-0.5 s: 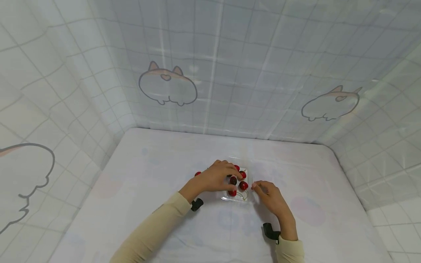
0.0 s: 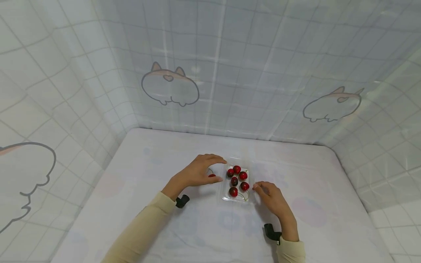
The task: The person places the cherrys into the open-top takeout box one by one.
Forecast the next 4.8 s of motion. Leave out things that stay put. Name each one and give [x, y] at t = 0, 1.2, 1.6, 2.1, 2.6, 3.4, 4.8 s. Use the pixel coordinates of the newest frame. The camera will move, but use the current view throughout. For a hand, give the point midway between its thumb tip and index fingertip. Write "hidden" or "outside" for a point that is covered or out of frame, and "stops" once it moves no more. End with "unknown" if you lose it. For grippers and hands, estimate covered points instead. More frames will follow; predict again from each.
pair of red cherries joined by stems: [210, 175] [210, 175] [210, 175] [210, 175] [210, 175] [207, 175] [224, 168]
left hand: [218, 173] [201, 171] [203, 173] [207, 176] [208, 180] [207, 180] [223, 170]

